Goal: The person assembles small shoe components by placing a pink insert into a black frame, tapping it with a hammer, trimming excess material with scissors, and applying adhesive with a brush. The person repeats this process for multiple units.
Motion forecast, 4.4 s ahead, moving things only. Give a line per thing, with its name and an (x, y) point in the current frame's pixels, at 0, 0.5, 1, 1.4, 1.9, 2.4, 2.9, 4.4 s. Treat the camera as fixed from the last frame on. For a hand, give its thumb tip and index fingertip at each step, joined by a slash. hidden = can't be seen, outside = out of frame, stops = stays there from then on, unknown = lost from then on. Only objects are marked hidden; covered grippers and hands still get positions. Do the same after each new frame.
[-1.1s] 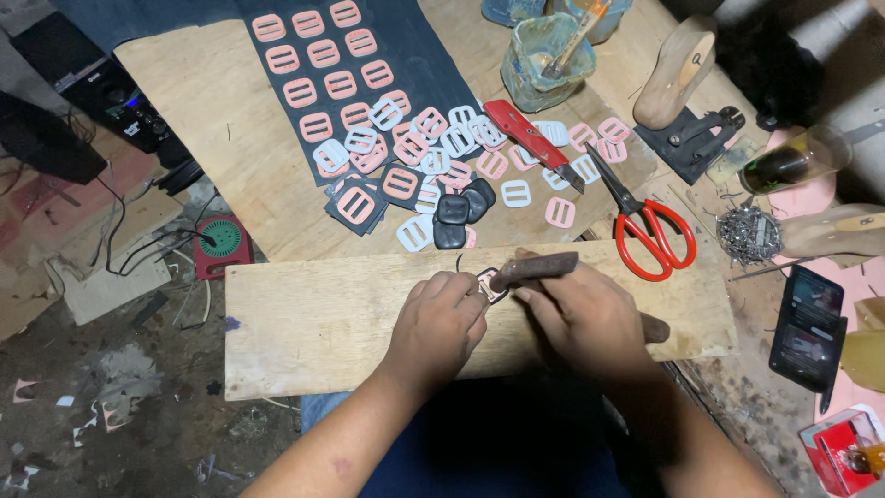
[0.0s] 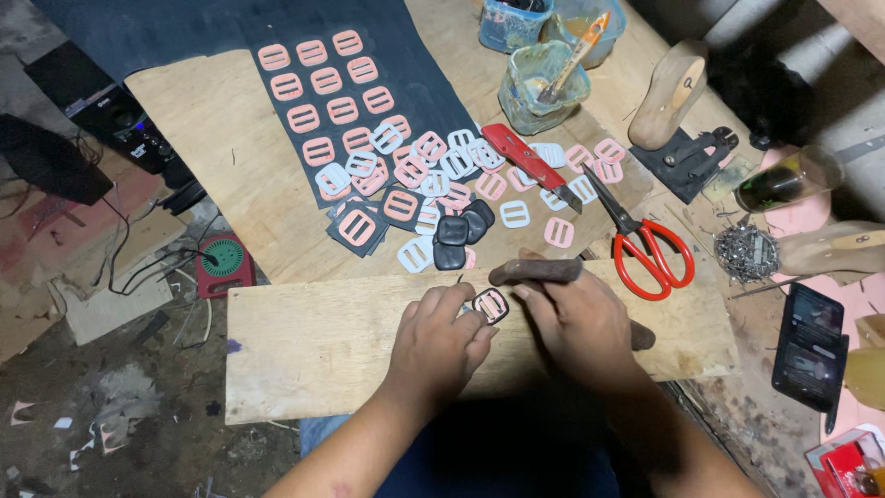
cobbler's hammer with wooden handle: (567, 288) (555, 315) (582, 329) (589, 341) (590, 321) (574, 328) (602, 308) (577, 338)
black buckle with pink insert: (489, 306) (488, 307) (493, 312) (492, 307) (514, 311) (513, 322) (511, 332) (485, 309)
left hand: (489, 336)/(483, 323) (490, 330)/(487, 314) (485, 327)/(492, 301) (490, 321)/(496, 293) (508, 317)/(509, 285) (501, 318)/(514, 293) (501, 330)/(509, 309) (485, 330)/(485, 306)
right hand: (518, 293)/(515, 272) (514, 314)/(509, 288) (545, 322)/(541, 288) (560, 338)/(575, 306) (587, 308)/(590, 292) (567, 320)/(566, 313) (589, 305)/(589, 295) (533, 335)/(527, 301)

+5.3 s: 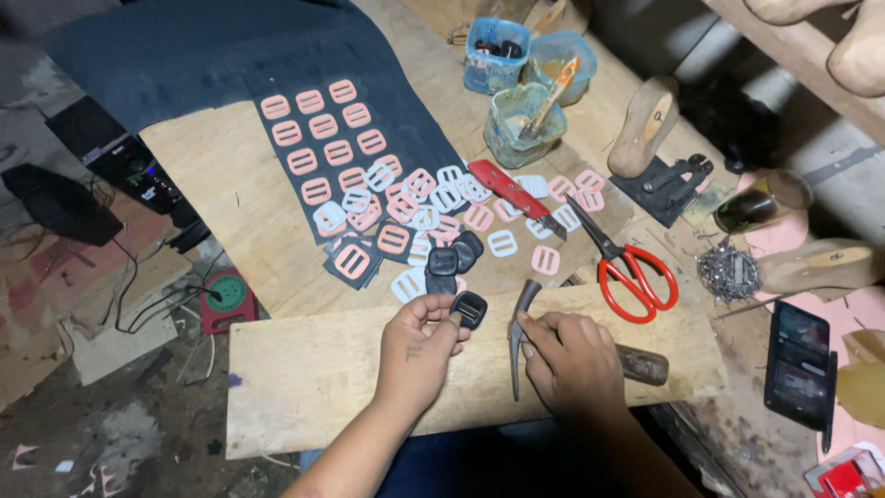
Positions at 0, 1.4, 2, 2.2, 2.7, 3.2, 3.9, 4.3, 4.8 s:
black leather-covered square piece: (442, 260) (442, 260) (442, 260) (442, 260) (442, 260) (442, 260) (446, 259) (501, 317) (492, 331)
left hand: (453, 320)/(456, 304) (481, 302)/(477, 299) (486, 298)/(475, 299) (482, 296)/(471, 298) (487, 293)/(477, 296) (489, 301)/(478, 305) (444, 271)/(445, 246) (489, 321)/(492, 303) (492, 347)/(491, 318)
right hand: (528, 352)/(520, 318) (531, 354)/(526, 316) (499, 37)/(501, 36) (459, 6)/(477, 34) outside/(477, 21) (525, 230)/(525, 227) (532, 314)/(543, 309) (527, 330)/(525, 302) (511, 351)/(510, 330)

